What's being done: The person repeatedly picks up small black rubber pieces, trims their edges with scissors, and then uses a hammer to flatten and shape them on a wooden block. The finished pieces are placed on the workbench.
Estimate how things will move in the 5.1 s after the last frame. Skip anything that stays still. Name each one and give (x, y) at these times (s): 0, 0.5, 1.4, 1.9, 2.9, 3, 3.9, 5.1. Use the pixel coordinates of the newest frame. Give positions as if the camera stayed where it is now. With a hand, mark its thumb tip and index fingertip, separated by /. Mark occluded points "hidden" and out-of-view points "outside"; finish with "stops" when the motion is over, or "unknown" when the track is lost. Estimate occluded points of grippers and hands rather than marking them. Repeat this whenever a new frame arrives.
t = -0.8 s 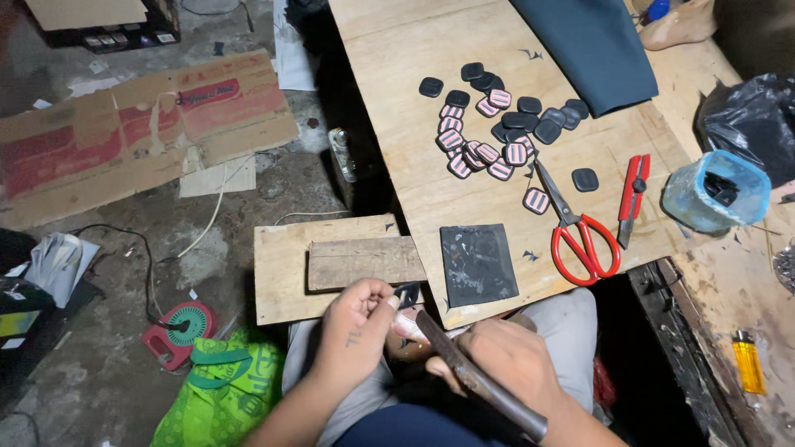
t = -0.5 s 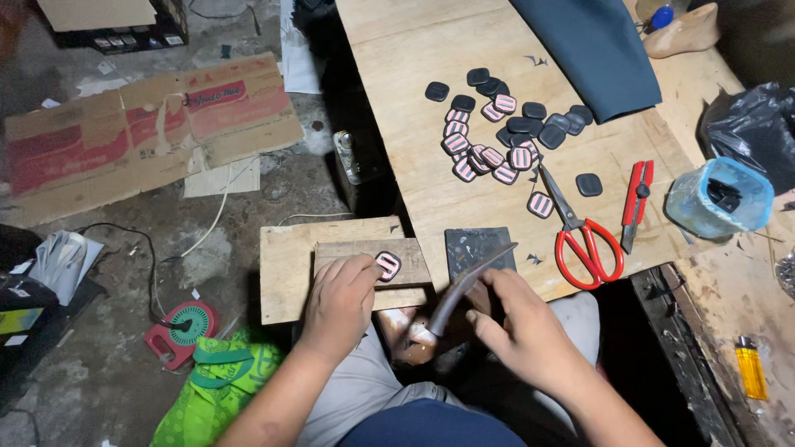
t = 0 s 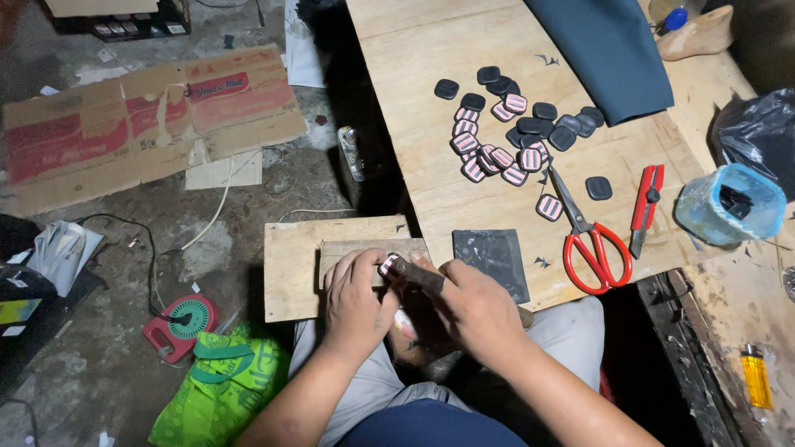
metal hammer with wooden handle: (417, 274) (419, 261) (421, 264) (479, 271) (486, 347) (482, 350) (485, 359) (469, 370)
black rubber piece with pink stripes: (389, 266) (390, 270) (397, 271) (398, 267) (442, 324) (432, 314) (447, 324) (428, 331)
left hand: (392, 286)/(381, 252) (393, 286)/(381, 256) (394, 286)/(375, 253) (395, 283)/(393, 273) (434, 325)/(442, 313) (429, 317)/(437, 302) (426, 330)/(443, 318) (431, 340)/(444, 329)
right hand: (433, 300)/(415, 264) (428, 283)/(419, 255) (423, 300)/(422, 265) (492, 313)/(499, 273) (472, 369)/(468, 343) (472, 364)/(471, 344) (452, 366)/(464, 355) (454, 368)/(463, 352)

